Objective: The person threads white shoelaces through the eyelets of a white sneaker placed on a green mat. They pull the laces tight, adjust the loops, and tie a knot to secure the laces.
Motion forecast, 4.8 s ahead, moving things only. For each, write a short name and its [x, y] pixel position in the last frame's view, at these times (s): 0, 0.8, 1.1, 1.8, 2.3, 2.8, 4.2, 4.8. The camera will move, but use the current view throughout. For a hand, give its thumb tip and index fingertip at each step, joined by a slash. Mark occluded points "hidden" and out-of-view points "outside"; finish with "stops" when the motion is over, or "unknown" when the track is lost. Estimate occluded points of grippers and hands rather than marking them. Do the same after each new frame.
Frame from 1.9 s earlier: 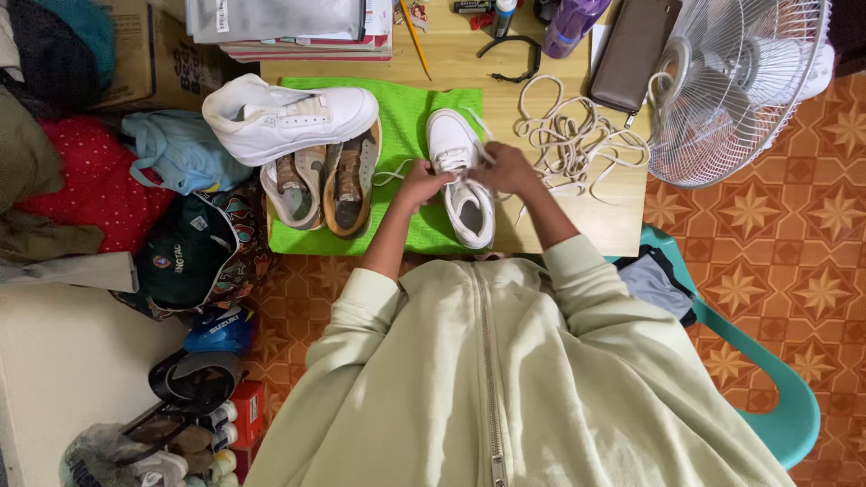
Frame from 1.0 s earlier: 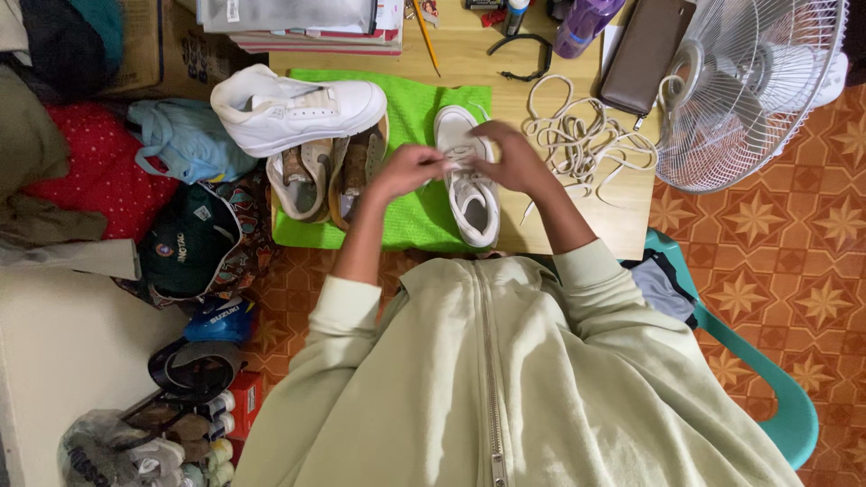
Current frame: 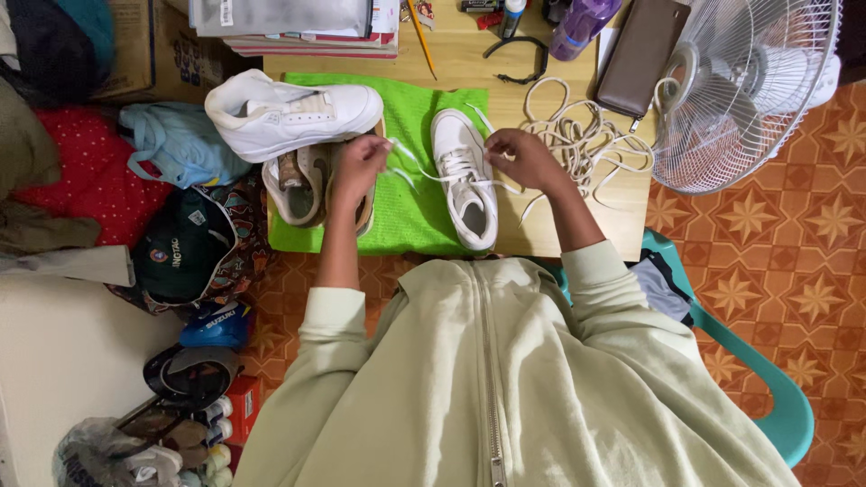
white shoelace: [457, 168] [464, 151] [465, 143] [462, 163] [463, 177] [470, 175] [509, 158] [506, 166]
left hand: [393, 142]/[395, 143] [406, 169]/[408, 171] [406, 166]/[404, 166] [466, 185]/[457, 173] [458, 202]/[456, 198] [447, 202]/[452, 193] [438, 199]/[440, 190] [438, 201]/[441, 190]
right hand: [485, 158]/[487, 148] [536, 127]/[536, 127] [541, 114]/[543, 118] [474, 177]/[479, 164] [479, 207]/[485, 193] [475, 216]/[483, 215] [849, 103]/[816, 84] [757, 50]/[771, 38]

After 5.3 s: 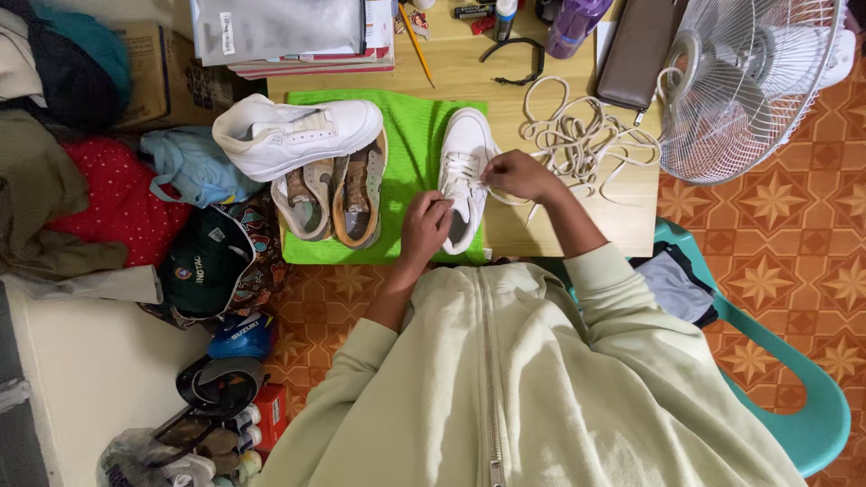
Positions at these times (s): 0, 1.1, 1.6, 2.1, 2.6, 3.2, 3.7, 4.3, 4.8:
white shoelace: [471, 174] [459, 174] [463, 169] [461, 169] [449, 172] [428, 174] [461, 168] [463, 166] [456, 169]
left hand: [449, 210]/[450, 201] [450, 183]/[448, 187] [450, 176]/[454, 179] [447, 179]/[448, 176] [411, 163]/[407, 159] [286, 157]/[287, 147] [447, 146]/[442, 139] [462, 178]/[457, 167] [455, 180]/[445, 172]
right hand: [486, 180]/[488, 183] [463, 181]/[466, 182] [470, 176]/[467, 180] [464, 176]/[466, 182] [480, 179]/[479, 180] [481, 181]/[484, 178] [462, 146]/[462, 147] [442, 135]/[440, 131] [442, 135]/[440, 132]

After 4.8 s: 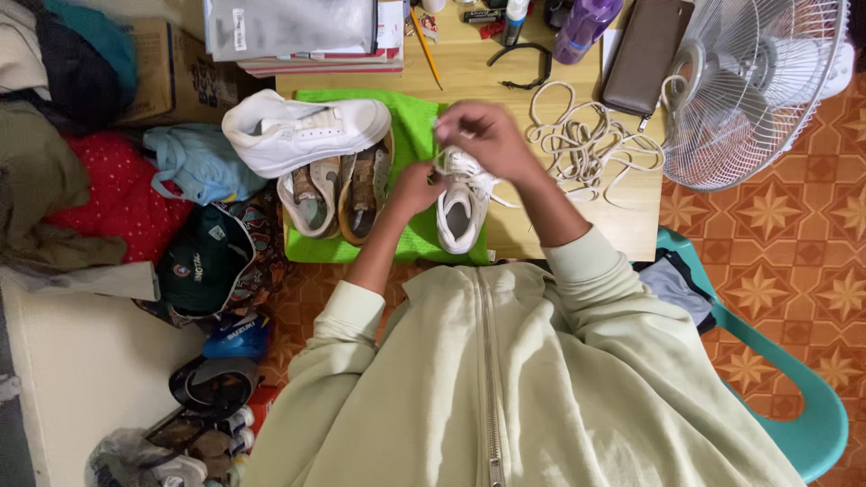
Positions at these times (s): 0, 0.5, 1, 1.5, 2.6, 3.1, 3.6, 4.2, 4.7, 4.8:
left hand: [451, 180]/[441, 172] [454, 181]/[448, 175] [435, 166]/[432, 169] [419, 170]/[422, 173] [449, 157]/[451, 132] [402, 159]/[395, 132] [448, 181]/[445, 175] [428, 152]/[413, 152] [434, 140]/[429, 141] [429, 140]/[421, 143]
right hand: [440, 132]/[438, 129] [444, 123]/[442, 118] [417, 122]/[423, 116] [485, 138]/[488, 141] [446, 147]/[440, 140] [472, 188]/[474, 179] [473, 186]/[474, 181] [464, 179]/[468, 171] [440, 167]/[440, 176] [456, 168]/[453, 180]

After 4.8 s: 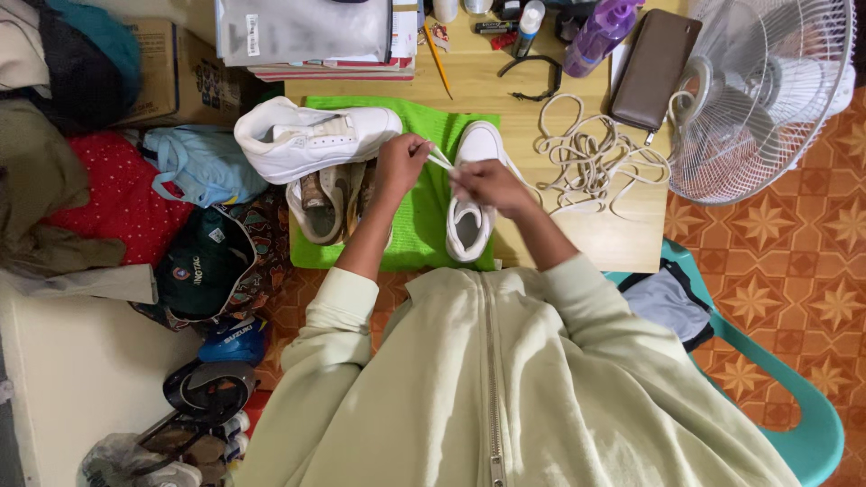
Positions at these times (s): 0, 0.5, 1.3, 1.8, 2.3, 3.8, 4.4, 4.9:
white shoelace: [444, 162] [465, 174] [459, 174] [460, 177] [459, 177] [467, 176] stops
left hand: [432, 145]/[424, 148] [432, 152]/[419, 141] [446, 176]/[444, 167] [447, 181]/[442, 179] [451, 184]/[446, 183] [461, 185]/[458, 185] [461, 184]/[461, 182] [463, 185]/[465, 180]
right hand: [458, 174]/[455, 185] [502, 184]/[494, 189] [464, 177]/[462, 183] [478, 189]/[480, 188] [472, 191]/[474, 186] [480, 188]/[482, 193] [476, 186]/[477, 188] [483, 186]/[487, 188]

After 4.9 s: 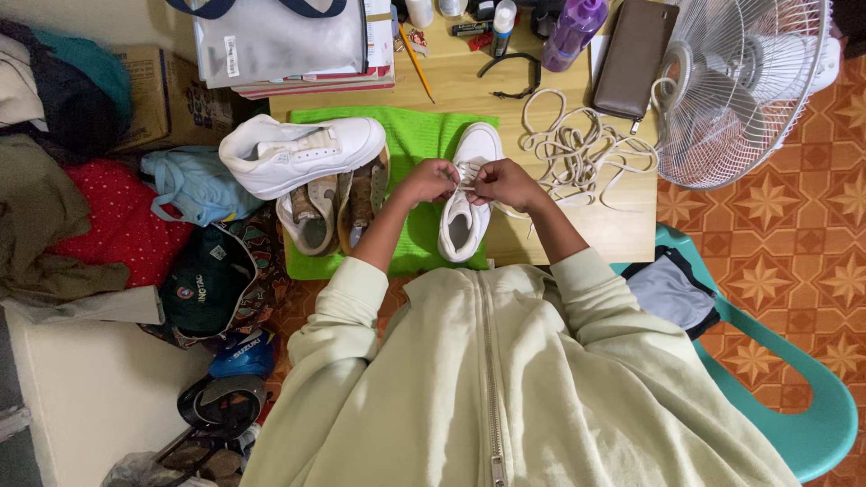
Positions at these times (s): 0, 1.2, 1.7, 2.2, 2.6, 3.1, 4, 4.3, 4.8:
white shoelace: [464, 179] [473, 178] [469, 174] [477, 183] [471, 177] [487, 191] [504, 209] [500, 207] [495, 212]
left hand: [455, 188]/[457, 183] [457, 178]/[459, 173] [458, 181]/[459, 175] [463, 187]/[465, 180] [460, 185]/[471, 182] [460, 186]/[468, 187] [468, 185]/[474, 184] [475, 199]/[462, 177] [463, 199]/[455, 190]
right hand: [474, 188]/[478, 190] [489, 182]/[495, 181] [472, 183]/[472, 189] [493, 191]/[492, 197] [475, 194]/[483, 193] [516, 214]/[520, 217] [577, 269]/[580, 276] [577, 272]/[580, 279] [585, 291]/[588, 297]

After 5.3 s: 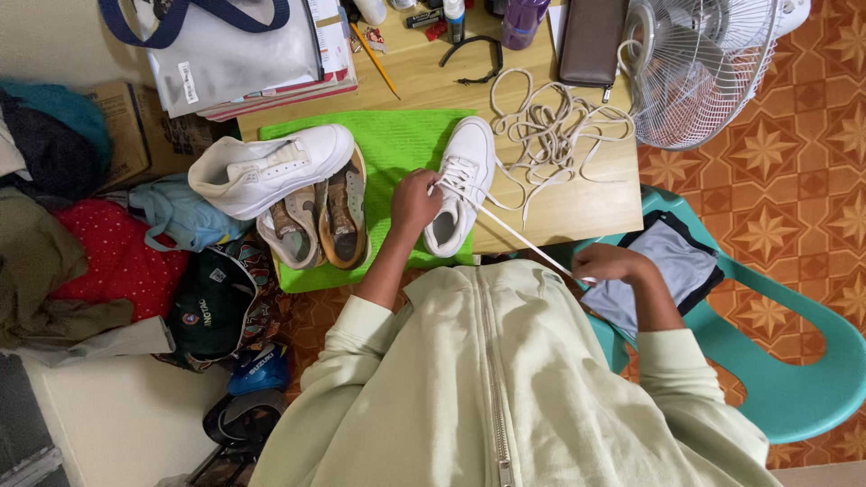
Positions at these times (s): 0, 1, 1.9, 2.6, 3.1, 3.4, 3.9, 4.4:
white low-top sneaker: [459, 187] [438, 180] [439, 178] stops
white shoelace: [476, 200] [435, 172] [434, 169] [443, 166] [449, 170] [443, 165] [451, 159] [446, 156]
left hand: [437, 188]/[438, 180] [437, 188]/[421, 169] [430, 202]/[414, 189] [430, 199]/[416, 187] [434, 201]/[422, 189] [438, 199]/[436, 181] [444, 168]/[438, 147] [444, 153]/[437, 149]
right hand: [575, 275]/[582, 282] [453, 205]/[447, 190] [455, 168]/[459, 165] [460, 173]/[461, 179] [467, 169]/[475, 179] [458, 171]/[453, 162] [480, 129]/[475, 121] [508, 106]/[501, 95]

